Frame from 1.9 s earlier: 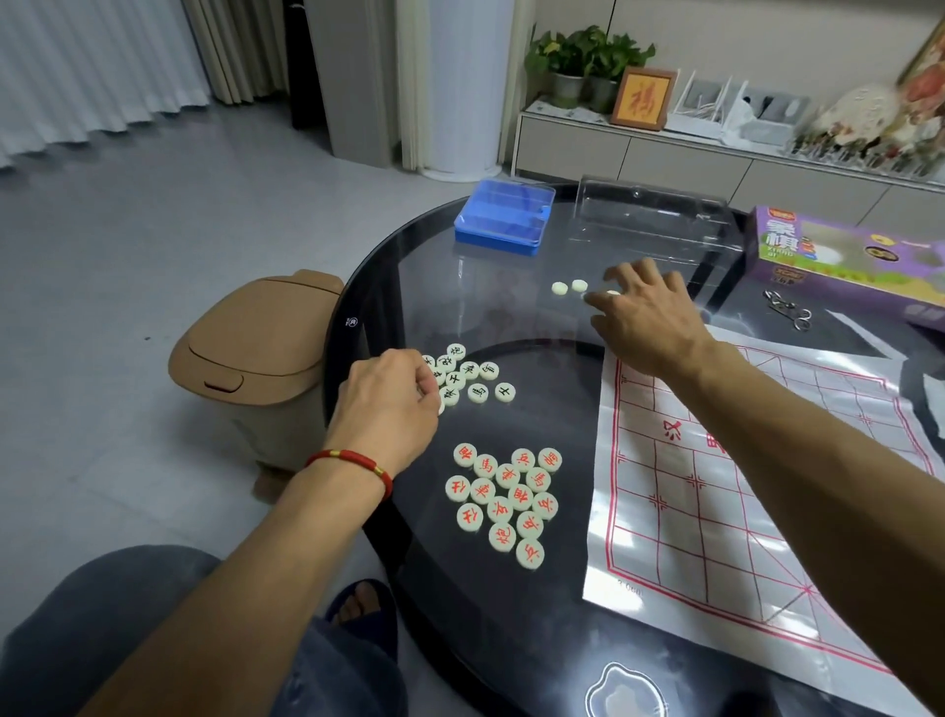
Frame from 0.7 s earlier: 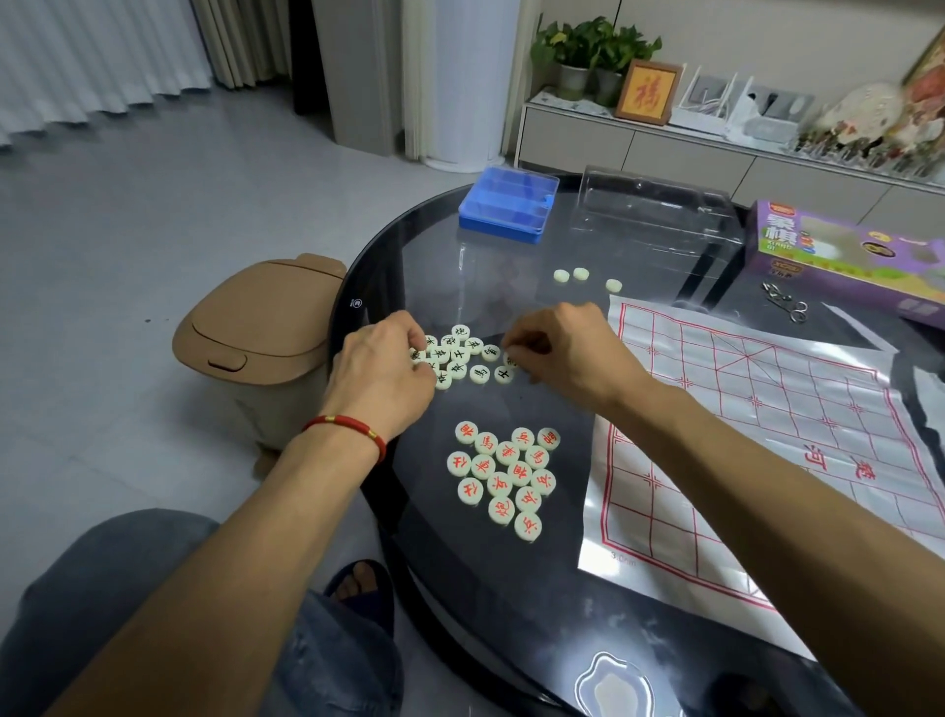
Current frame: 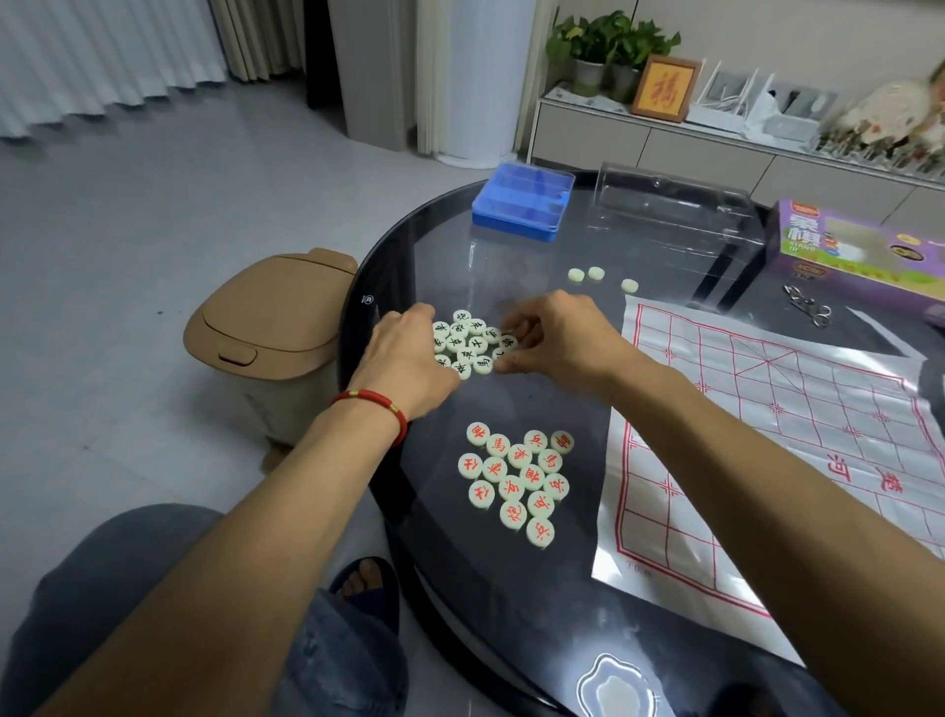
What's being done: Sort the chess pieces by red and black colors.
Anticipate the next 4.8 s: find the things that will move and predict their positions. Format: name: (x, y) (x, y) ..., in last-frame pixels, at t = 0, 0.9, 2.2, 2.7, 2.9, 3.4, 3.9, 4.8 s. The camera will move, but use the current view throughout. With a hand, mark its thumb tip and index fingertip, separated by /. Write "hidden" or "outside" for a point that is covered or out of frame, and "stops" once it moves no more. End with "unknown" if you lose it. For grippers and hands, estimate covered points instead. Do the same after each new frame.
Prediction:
round chess piece with black character: (576, 275) (547, 320) (502, 314) (496, 317) (494, 318) (494, 318) (494, 318) hidden
round chess piece with black character: (596, 273) (596, 273) hidden (546, 313) (541, 327) (510, 327) (510, 327) hidden
round chess piece with red character: (631, 285) (631, 285) (631, 285) (631, 285) (631, 285) (604, 280) (578, 275) (10, 317)
left hand: (454, 372)/(432, 315) (455, 320)/(459, 298) (489, 295)/(500, 307) (544, 292)/(547, 289) (474, 278)/(502, 277) (460, 272)/(488, 267) (456, 266)/(479, 258) (256, 274)/(283, 267)
right hand: (491, 369)/(505, 332) (559, 313)/(554, 315) (576, 301)/(572, 298) (559, 302)/(553, 306) (559, 319)/(544, 319) (586, 286)/(574, 289) (595, 265)/(592, 276) (446, 278)/(431, 272)

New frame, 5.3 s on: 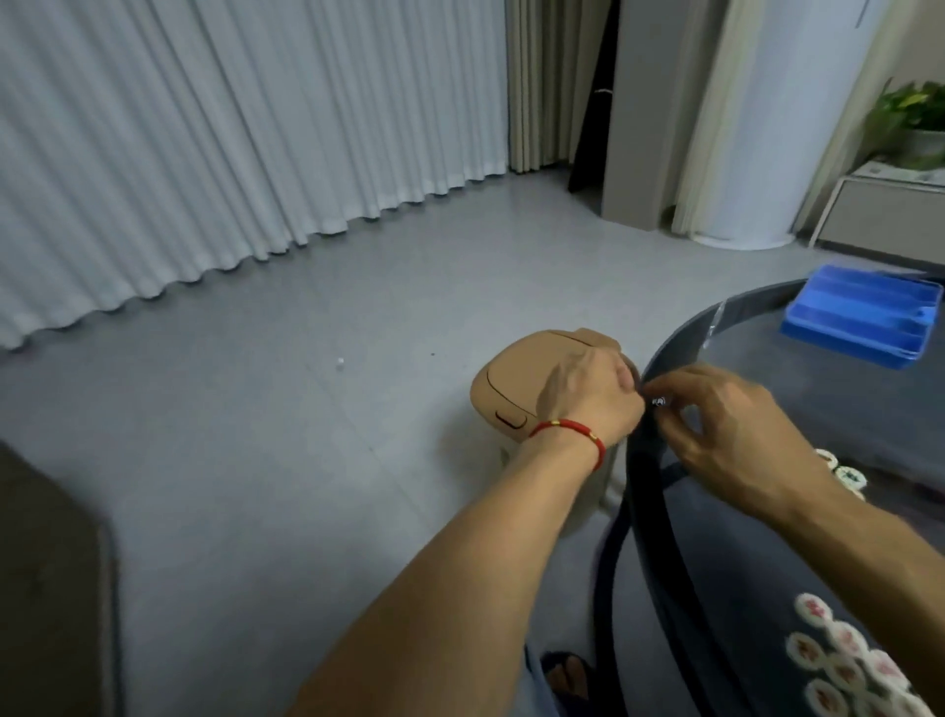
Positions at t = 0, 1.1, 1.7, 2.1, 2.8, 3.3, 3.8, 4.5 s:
left hand: (616, 390)/(634, 390) (516, 449)/(520, 422) (522, 451)/(483, 424) (292, 425)/(273, 390) outside (61, 77)/(65, 99) (161, 212)/(162, 222) (242, 336)/(241, 338)
right hand: (667, 415)/(640, 396) (531, 463)/(526, 425) (539, 392)/(521, 374) (393, 309)/(398, 303) outside/(38, 29) (137, 101)/(154, 117) (206, 225)/(218, 232) (278, 337)/(278, 339)

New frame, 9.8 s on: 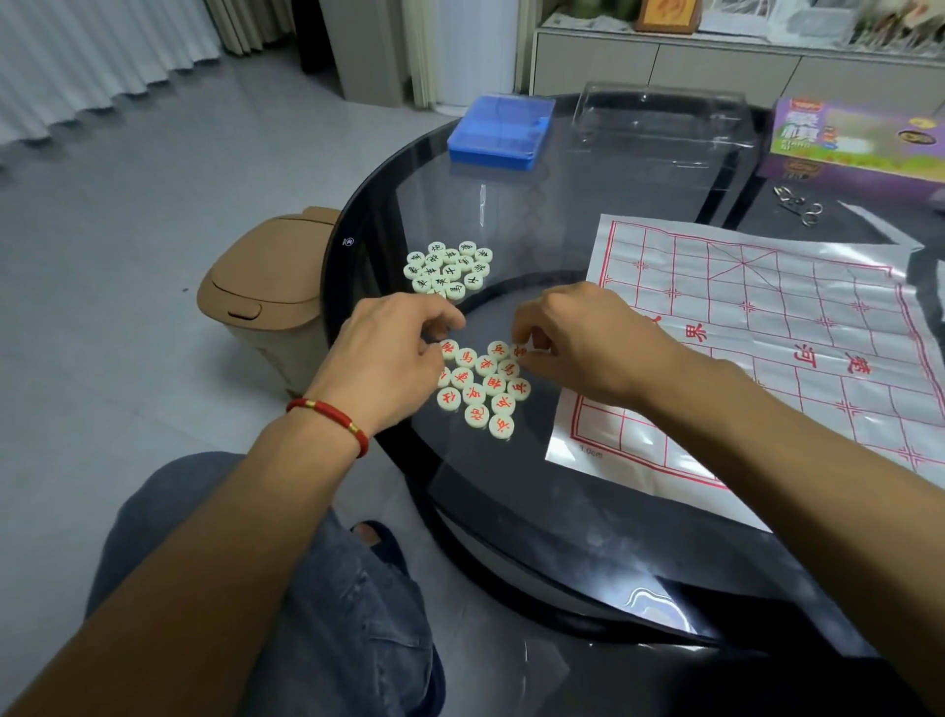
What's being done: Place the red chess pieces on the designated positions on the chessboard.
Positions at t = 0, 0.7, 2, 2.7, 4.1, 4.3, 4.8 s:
round chess piece with red character: (503, 404) (503, 404) (503, 404) (503, 404) (503, 404) (503, 404) (524, 416)
left hand: (431, 339)/(462, 308) (467, 342)/(495, 315) (495, 343)/(508, 318) (495, 330)/(498, 310) (673, 367)/(707, 318) (486, 351)/(521, 343) (473, 430)/(486, 402)
right hand: (514, 346)/(517, 333) (710, 395)/(716, 368) (525, 364)/(527, 358) (525, 346)/(524, 332) (768, 349)/(741, 326) (595, 388)/(572, 370) (501, 429)/(500, 409)

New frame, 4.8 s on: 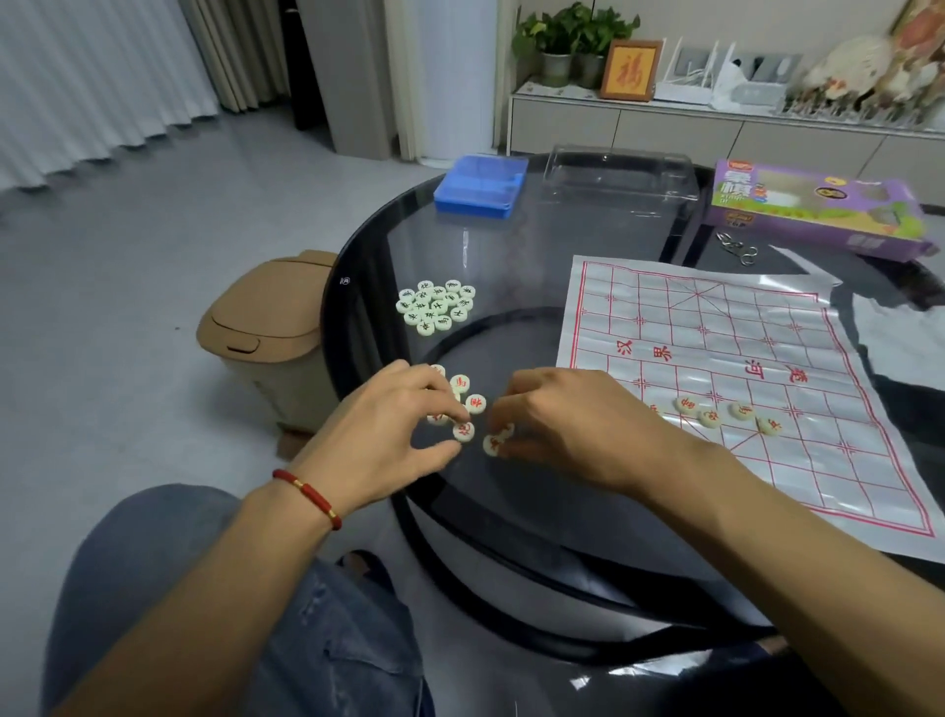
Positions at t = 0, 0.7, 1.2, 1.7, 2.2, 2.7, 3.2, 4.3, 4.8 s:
round chess piece with red character: (431, 397) (431, 397) (431, 397) (431, 397) (431, 397) (431, 397) (411, 413) hidden hidden
round chess piece with red character: (450, 399) (450, 399) (450, 399) (450, 399) (450, 399) (450, 399) (429, 404) hidden hidden
round chess piece with red character: (464, 430) (470, 433) (467, 434) (651, 420) hidden hidden hidden (693, 445) (693, 445)
round chess piece with red character: (493, 444) (487, 448) (484, 448) (571, 450) (660, 452) (749, 454) stops
left hand: (460, 442)/(471, 418) (467, 441)/(485, 398) (473, 441)/(482, 417) (657, 420)/(661, 393) (710, 433)/(707, 401) (437, 407)/(432, 368) (432, 402)/(431, 371) (664, 377)/(659, 365) (441, 369)/(469, 353)
right hand: (485, 439)/(484, 423) (480, 449)/(481, 423) (477, 445)/(490, 426) (730, 425)/(733, 407) (753, 441)/(751, 417) (493, 408)/(483, 366) (475, 395)/(468, 374) (798, 432)/(813, 416) (554, 378)/(544, 370)

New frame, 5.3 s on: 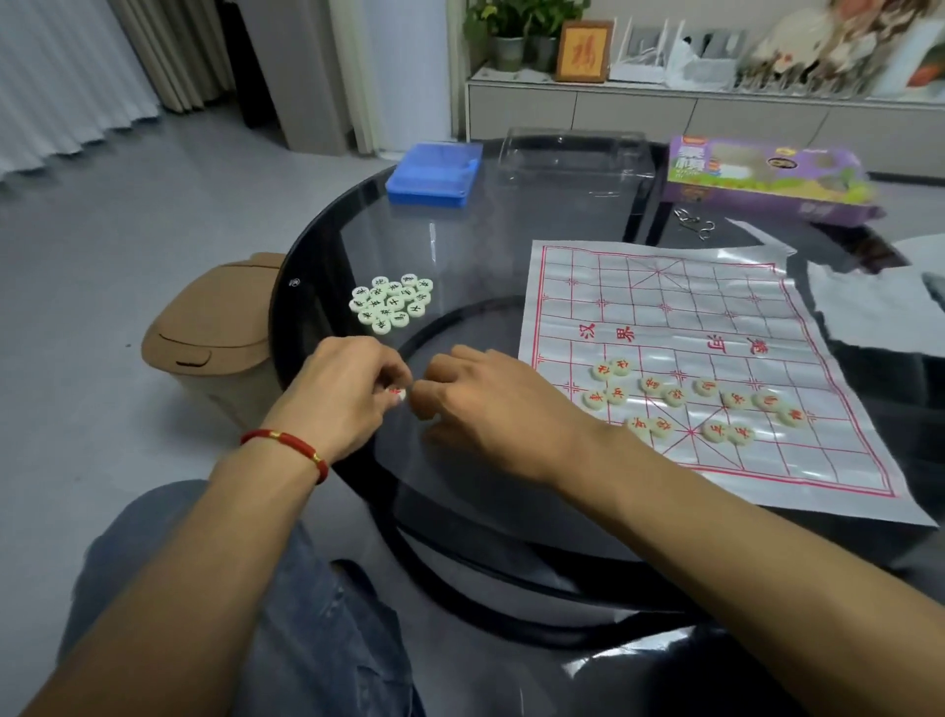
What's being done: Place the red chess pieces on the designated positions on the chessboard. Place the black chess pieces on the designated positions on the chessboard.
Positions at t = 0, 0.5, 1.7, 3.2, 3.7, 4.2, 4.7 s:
round chess piece with black character: hidden hidden hidden (377, 321) (432, 332) (555, 307) (668, 283)
left hand: (401, 389)/(414, 384) (554, 387)/(563, 384) (359, 300)/(359, 273) (312, 308)/(317, 286) (335, 309)/(318, 285) (340, 313)/(340, 295) (384, 296)/(389, 274)
right hand: (430, 427)/(425, 403) (656, 350)/(643, 326) (428, 327)/(419, 305) (386, 331)/(374, 313) (429, 330)/(429, 330) (538, 300)/(539, 290) (665, 281)/(670, 275)

